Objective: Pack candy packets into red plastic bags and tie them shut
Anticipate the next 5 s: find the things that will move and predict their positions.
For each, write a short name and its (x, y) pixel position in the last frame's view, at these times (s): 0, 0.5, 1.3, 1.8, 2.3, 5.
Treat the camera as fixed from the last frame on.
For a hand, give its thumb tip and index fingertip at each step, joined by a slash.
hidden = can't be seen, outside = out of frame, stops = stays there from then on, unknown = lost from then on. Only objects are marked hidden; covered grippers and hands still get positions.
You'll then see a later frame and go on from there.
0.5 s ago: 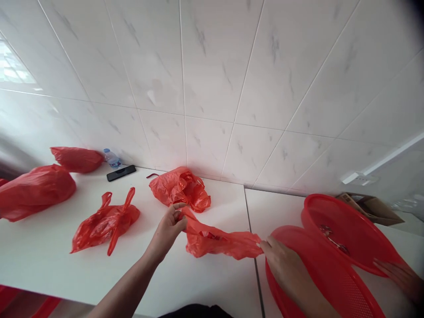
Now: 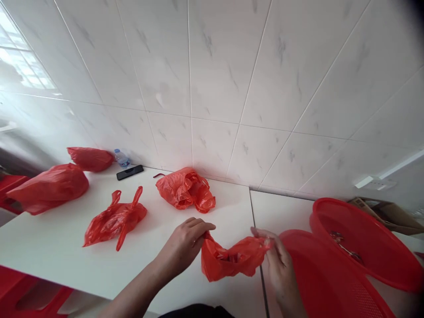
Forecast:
red plastic bag: (230, 259) (227, 284) (224, 280) (226, 279) (226, 279) (133, 226)
left hand: (202, 235)/(216, 231) (227, 273)/(235, 258) (223, 260)/(222, 259) (196, 279)/(197, 275) (221, 299)/(226, 256) (205, 222)/(210, 209)
right hand: (266, 242)/(257, 236) (225, 259)/(227, 264) (234, 257)/(228, 252) (252, 265)/(251, 256) (220, 280)/(225, 263) unknown

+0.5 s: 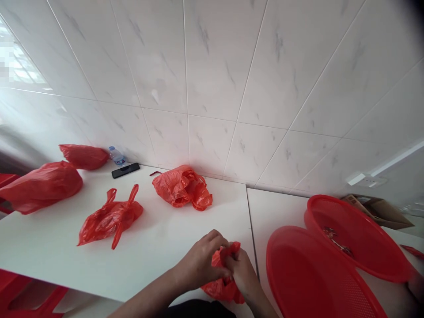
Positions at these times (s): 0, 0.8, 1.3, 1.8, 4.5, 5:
red plastic bag: (223, 279) (220, 275) (222, 275) (222, 275) (130, 223) (130, 223)
left hand: (223, 269)/(231, 254) (219, 256)/(218, 255) (193, 275)/(194, 271) (217, 294)/(223, 253) (202, 220)/(207, 207) (207, 219)/(209, 207)
right hand: (221, 256)/(224, 260) (230, 253)/(225, 248) (248, 260)/(247, 252) (217, 275)/(221, 259) unknown

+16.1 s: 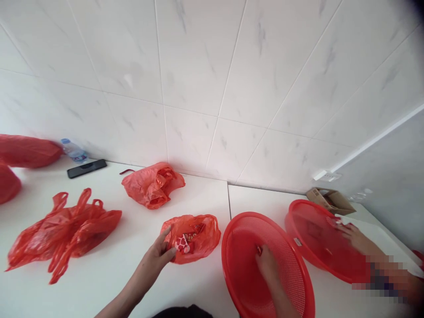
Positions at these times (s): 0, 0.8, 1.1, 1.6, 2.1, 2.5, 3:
red plastic bag: (191, 238) (187, 241) (178, 239) (176, 303) (164, 314) (175, 305) (182, 283)
handful of candy packets: (186, 241) (182, 244) (176, 242) (173, 288) hidden hidden hidden
left hand: (176, 246)/(171, 225) (169, 244)/(161, 222) (154, 234)/(152, 208) (165, 264)/(185, 258) (177, 283)/(186, 275) (182, 270)/(182, 279) (177, 266)/(178, 267)
right hand: (257, 249)/(256, 248) (214, 230)/(213, 234) (219, 221)/(224, 228) (222, 237)/(216, 253) (172, 275)/(180, 297) (196, 259)/(183, 262) (195, 258)/(190, 251)

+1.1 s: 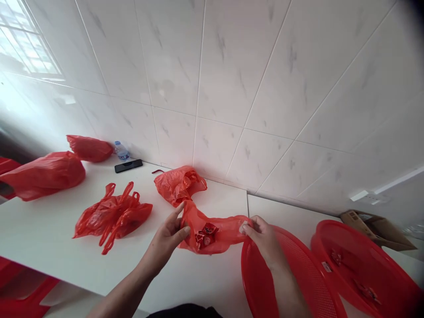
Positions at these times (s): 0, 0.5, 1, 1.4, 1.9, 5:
red plastic bag: (209, 232) (214, 281) (202, 290) (209, 287) (210, 274) (124, 233)
red bag stuffed with spare bags: (178, 185) (178, 185) (178, 185) (178, 185) (178, 185) (182, 197)
handful of candy packets: (206, 235) (205, 274) hidden hidden hidden hidden
left hand: (189, 224)/(185, 203) (199, 252)/(215, 250) (206, 272)/(214, 267) (209, 263)/(209, 271) (203, 260)/(203, 261) (193, 226)/(193, 216)
right hand: (244, 224)/(248, 232) (248, 240)/(242, 254) (203, 263)/(208, 286) (223, 254)/(210, 256) (218, 257)/(213, 250) unknown

